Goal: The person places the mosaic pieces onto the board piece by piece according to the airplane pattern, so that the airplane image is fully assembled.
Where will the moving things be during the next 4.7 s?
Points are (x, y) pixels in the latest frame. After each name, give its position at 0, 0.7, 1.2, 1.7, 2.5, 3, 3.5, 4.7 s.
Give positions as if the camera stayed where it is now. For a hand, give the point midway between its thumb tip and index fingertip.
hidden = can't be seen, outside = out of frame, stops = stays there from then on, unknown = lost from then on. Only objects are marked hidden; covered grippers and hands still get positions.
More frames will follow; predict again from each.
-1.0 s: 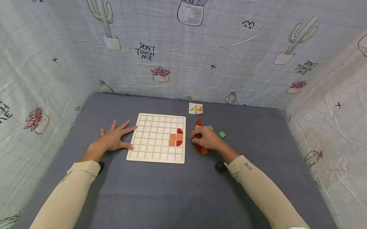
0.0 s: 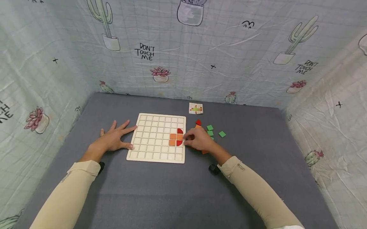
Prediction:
right hand: (182, 142) (171, 144) (170, 144) (170, 144) (179, 140) (193, 140) (206, 144) (209, 149)

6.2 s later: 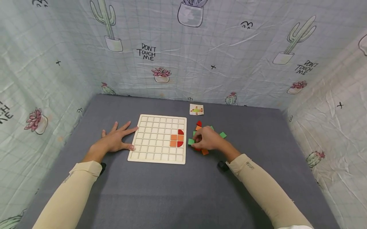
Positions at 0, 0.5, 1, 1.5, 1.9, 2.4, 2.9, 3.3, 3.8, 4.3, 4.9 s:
green square mosaic tile: (191, 142) (186, 141) (181, 140) (176, 139) (173, 138) (171, 138) (169, 137) stops
right hand: (191, 145) (186, 144) (181, 143) (176, 142) (174, 141) (171, 141) (170, 140) (169, 140) stops

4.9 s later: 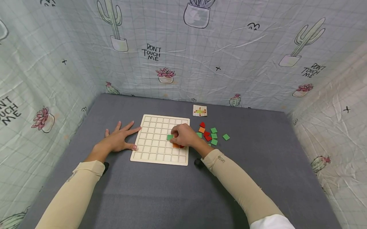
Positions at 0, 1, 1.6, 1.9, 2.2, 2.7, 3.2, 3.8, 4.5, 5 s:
green square mosaic tile: (226, 137) (226, 137) (226, 137) (226, 136) (226, 137) (225, 136) (223, 136) (216, 136) (208, 136) (202, 137)
right hand: (170, 139) (195, 132) (216, 134) (224, 137) (226, 139) (226, 139) (224, 139) (217, 138) (209, 139) (203, 140)

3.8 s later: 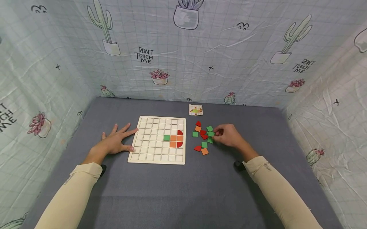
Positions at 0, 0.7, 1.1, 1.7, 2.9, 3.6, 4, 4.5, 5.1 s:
green square mosaic tile: (212, 134) (204, 135) (198, 136) (190, 137) (173, 142) (168, 143) stops
right hand: (212, 136) (205, 137) (199, 139) (191, 139) (173, 145) (170, 145) stops

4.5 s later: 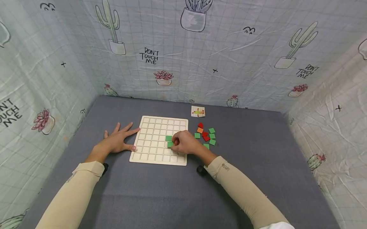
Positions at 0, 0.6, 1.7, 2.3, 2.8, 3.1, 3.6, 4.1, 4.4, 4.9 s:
right hand: (172, 146) (172, 146) (169, 146) (167, 146) (167, 145) (174, 141) (197, 139) (213, 144) stops

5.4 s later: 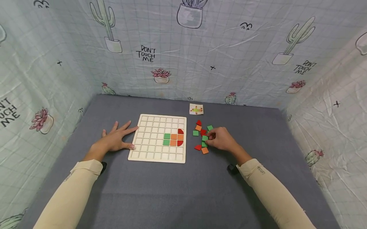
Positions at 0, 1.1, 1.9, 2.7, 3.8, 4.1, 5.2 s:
green square mosaic tile: (205, 138) (186, 137) (175, 138) (166, 138) (160, 136) stops
right hand: (205, 141) (187, 140) (175, 140) (166, 139) (160, 138) (159, 138) (174, 136)

